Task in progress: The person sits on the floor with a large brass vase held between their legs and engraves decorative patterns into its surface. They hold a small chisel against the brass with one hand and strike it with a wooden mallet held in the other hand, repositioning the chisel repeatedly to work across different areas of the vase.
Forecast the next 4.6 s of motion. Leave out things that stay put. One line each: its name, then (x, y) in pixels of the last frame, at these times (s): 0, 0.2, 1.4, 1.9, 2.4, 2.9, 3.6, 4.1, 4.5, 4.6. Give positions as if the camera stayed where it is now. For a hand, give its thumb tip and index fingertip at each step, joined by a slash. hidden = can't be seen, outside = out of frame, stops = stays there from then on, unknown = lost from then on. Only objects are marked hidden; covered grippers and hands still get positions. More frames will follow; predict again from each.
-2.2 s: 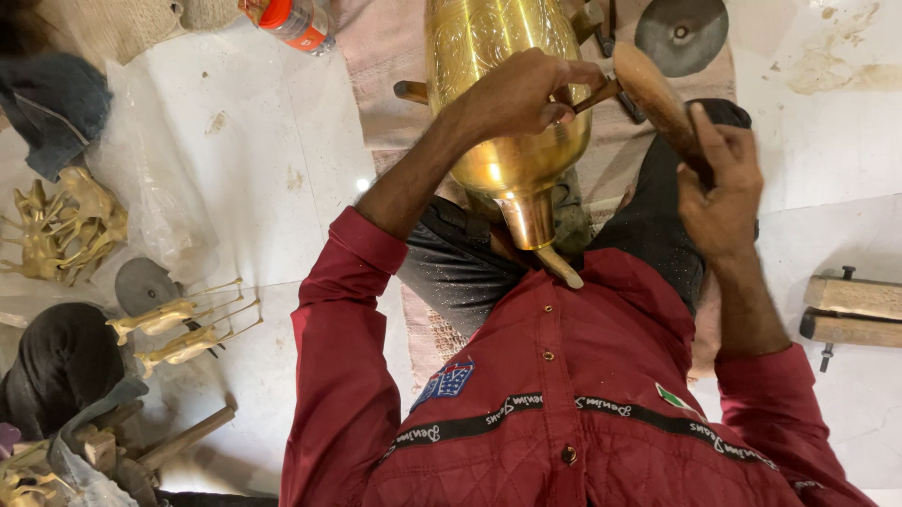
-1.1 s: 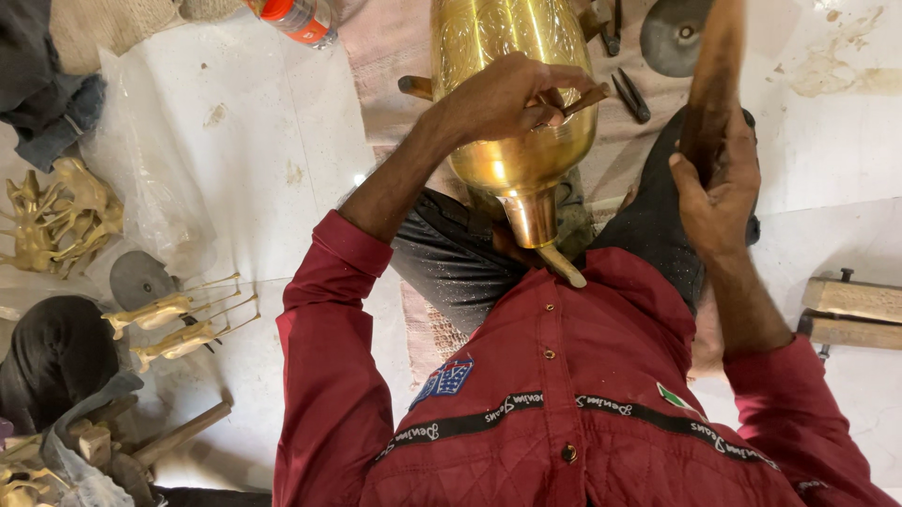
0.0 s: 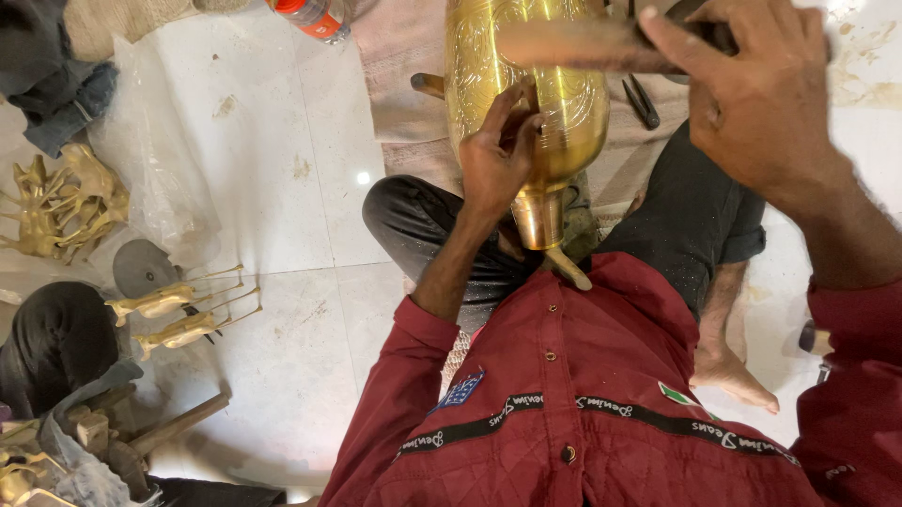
wooden mallet stick: (641, 48) (660, 66) (677, 95) (642, 155) (701, 170) (638, 149) (674, 93) (645, 59) (619, 32) (647, 54)
small metal chisel: (531, 101) (528, 107) (571, 96) (606, 108) (608, 115) (573, 103) (577, 99) (535, 95) (514, 105) (512, 105)
left hand: (534, 120)/(528, 82) (532, 124)/(520, 86) (554, 114)/(575, 76) (578, 120)/(618, 94) (571, 118)/(617, 95) (557, 113)/(587, 84) (543, 112)/(583, 79) (529, 116)/(532, 78) (523, 121)/(503, 87) (521, 124)/(501, 94)
right hand: (719, 74)/(660, 41) (716, 85)/(657, 56) (724, 149)/(701, 87) (660, 207)/(664, 152) (678, 191)/(703, 166) (657, 199)/(661, 146) (688, 145)/(689, 103) (700, 84)/(653, 46) (691, 69)/(633, 38) (686, 75)/(631, 48)

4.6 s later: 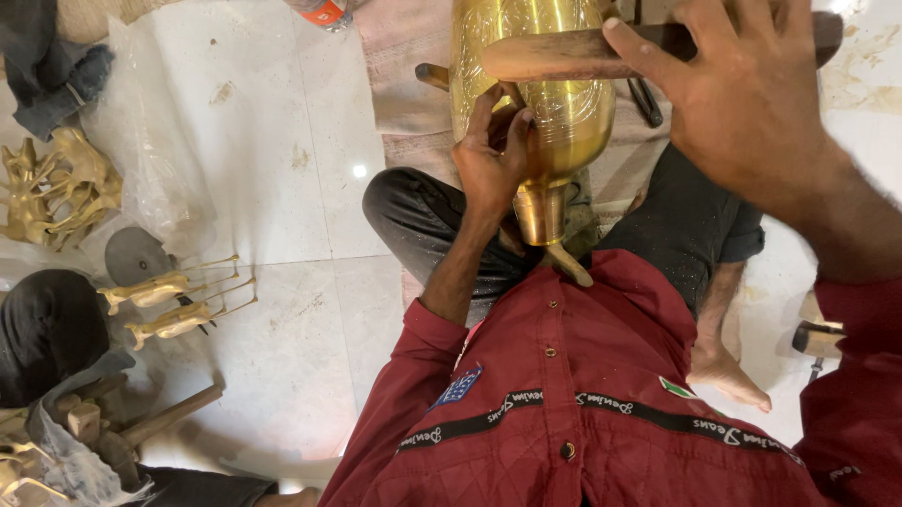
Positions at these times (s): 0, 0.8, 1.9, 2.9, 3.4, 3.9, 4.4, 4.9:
wooden mallet stick: (655, 49) (653, 55) (695, 108) (718, 142) (745, 134) (702, 170) (634, 146) (663, 125)
small metal chisel: (516, 99) (525, 110) (572, 98) (598, 115) (595, 112) (598, 111) (558, 98) (563, 107)
left hand: (524, 118)/(505, 88) (531, 116)/(525, 95) (547, 112)/(579, 78) (560, 118)/(610, 94) (572, 122)/(605, 98) (576, 120)/(610, 97) (542, 108)/(572, 74) (550, 115)/(582, 89)
right hand: (694, 72)/(640, 42) (701, 78)/(637, 54) (688, 167)/(722, 113) (675, 198)/(725, 155) (688, 193)/(751, 154) (683, 195)/(706, 148) (652, 200)/(657, 147) (687, 173)/(691, 124)

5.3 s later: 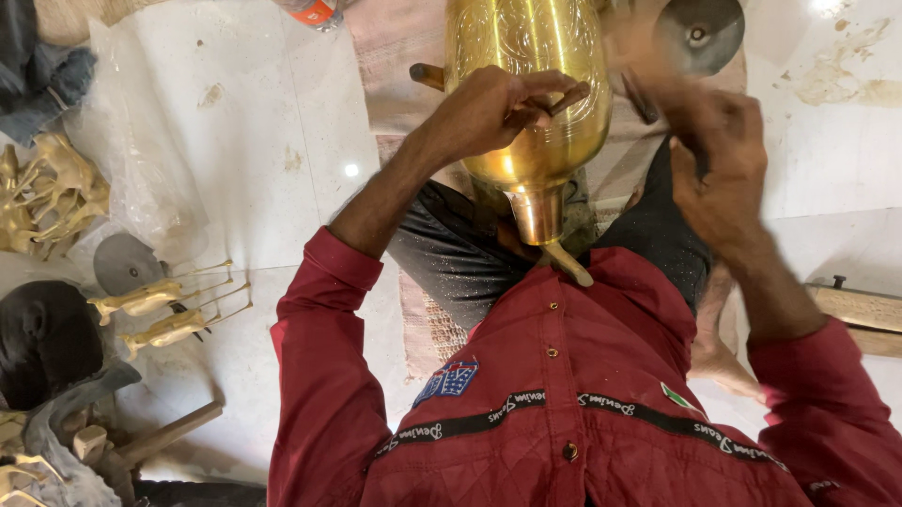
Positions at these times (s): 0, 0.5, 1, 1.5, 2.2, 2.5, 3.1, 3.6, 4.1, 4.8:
wooden mallet stick: (674, 92) (651, 63) (645, 19) (589, 23) (655, 34) (589, 20) (662, 57) (671, 119) (644, 148) (684, 136)
small metal chisel: (565, 101) (545, 89) (511, 100) (504, 103) (497, 113) (502, 114) (543, 89) (567, 102) (582, 109) (583, 108)
left hand: (543, 114)/(577, 81) (532, 112)/(543, 68) (518, 119)/(505, 75) (513, 120)/(493, 83) (511, 122)/(482, 97) (512, 125)/(486, 97) (530, 115)/(534, 76) (541, 111)/(578, 78) (550, 119)/(595, 88) (557, 117)/(586, 94)
right hand: (679, 144)/(691, 97) (704, 94)/(665, 49) (667, 52)/outside (657, 58)/(601, 15) (672, 45)/(636, 24) (646, 53)/(586, 2) (709, 93)/(692, 50) (685, 178)/(700, 122) (676, 198)/(669, 143) (686, 189)/(704, 137)

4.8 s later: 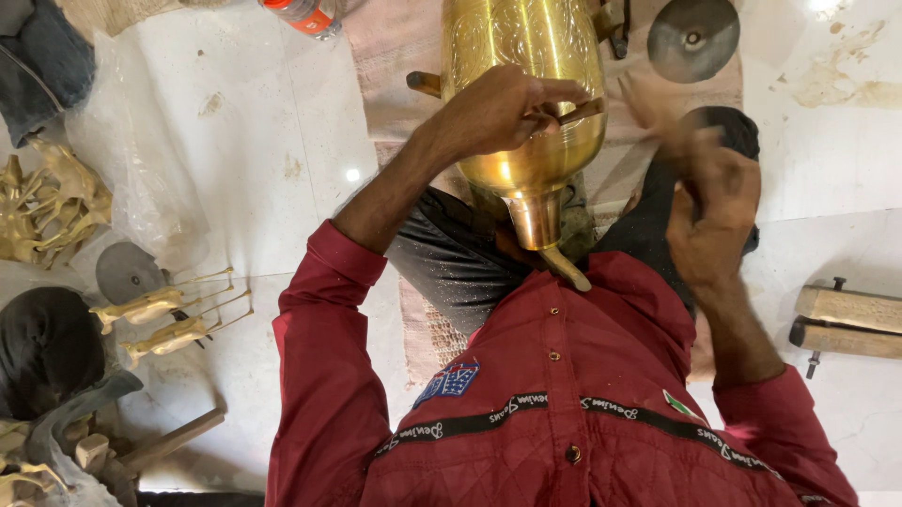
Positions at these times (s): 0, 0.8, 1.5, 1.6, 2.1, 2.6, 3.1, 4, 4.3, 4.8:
wooden mallet stick: (679, 141) (621, 158) (614, 166) (613, 167) (606, 175) stops
small metal chisel: (579, 113) (388, 117) (397, 122) (406, 119) (439, 118) (443, 127) stops
left hand: (554, 123)/(582, 99) (403, 124)/(382, 112) (394, 120)/(405, 119) (405, 122)/(421, 118) (439, 113)/(452, 123) (442, 117)/(457, 133) (440, 119)/(455, 133) (442, 122)/(454, 138) stops
right hand: (684, 192)/(700, 141) (618, 204)/(634, 163) (580, 193)/(602, 156) (543, 222)/(561, 173) (529, 221)/(537, 182) (537, 228)/(564, 187) (538, 227)/(556, 189) (542, 234)/(552, 191) (544, 236)/(555, 193) (545, 237)/(554, 200)

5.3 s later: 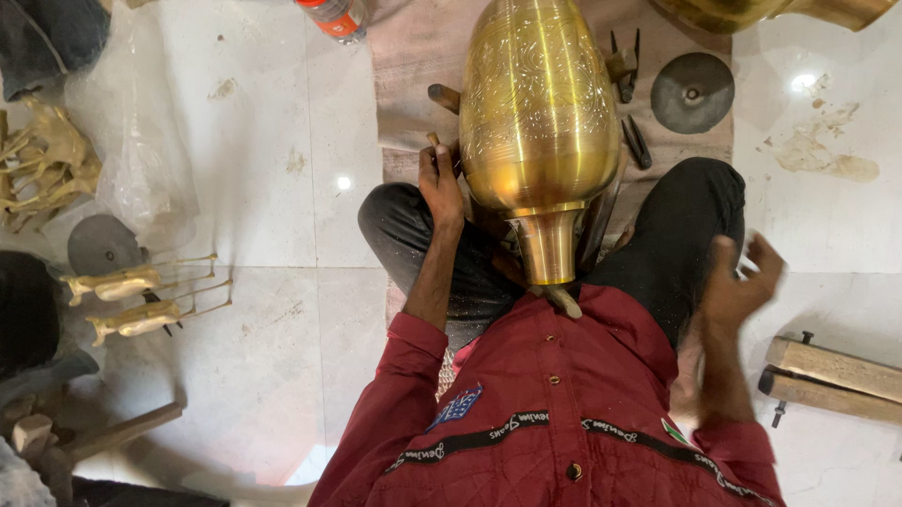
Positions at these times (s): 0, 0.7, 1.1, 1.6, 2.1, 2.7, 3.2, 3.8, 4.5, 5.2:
small metal chisel: (435, 146) (445, 150) (443, 147) (438, 146) (521, 144) (647, 142) hidden hidden (613, 147) (586, 149)
left hand: (439, 145)/(450, 146) (447, 151)/(460, 153) (447, 147)/(460, 148) (442, 144)/(453, 145) (564, 264)/(558, 242) (542, 227)/(550, 211) (561, 230)/(545, 206) (569, 235)/(533, 211) (560, 235)/(540, 212) (560, 236)/(539, 212)
right hand: (723, 243)/(749, 236) (693, 345)/(700, 364) (700, 346)/(701, 364) (712, 349)/(710, 350) (551, 274)/(551, 246) (668, 140)/(660, 127) (612, 104)/(582, 96) (598, 125)/(585, 131) (593, 142)/(594, 129) (567, 153)/(567, 140)

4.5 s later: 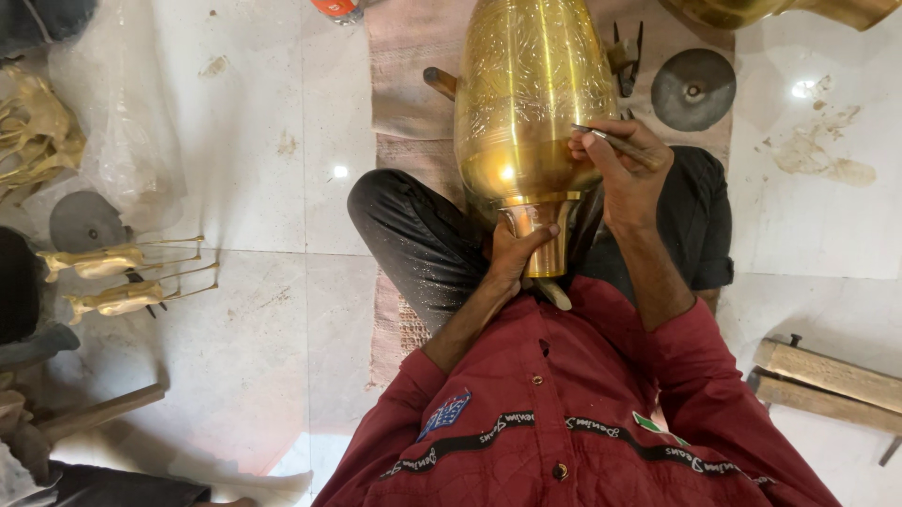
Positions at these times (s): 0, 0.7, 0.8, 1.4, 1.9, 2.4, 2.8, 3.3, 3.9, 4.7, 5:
small metal chisel: (610, 141) (583, 141) (592, 142) (586, 149) (584, 149) (580, 161) (581, 175) (580, 196) (631, 165) (613, 159) (608, 159)
left hand: (554, 229)/(535, 205) (554, 230)/(534, 206) (552, 232)/(535, 206) (554, 230)/(533, 207) (553, 230)/(533, 204) (550, 232)/(533, 207) (549, 232)/(532, 208) (549, 230)/(532, 203) (551, 232)/(544, 211) (541, 236)/(557, 215) (533, 234)/(558, 216)
right hand: (591, 135)/(593, 121) (564, 144)/(564, 131) (565, 143)/(566, 131) (558, 147)/(561, 132) (557, 146)/(559, 131) (556, 152)/(558, 139) (555, 166)/(554, 152) (554, 186)/(555, 176) (606, 155)/(614, 146) (588, 151)/(593, 140) (584, 153)/(584, 142)

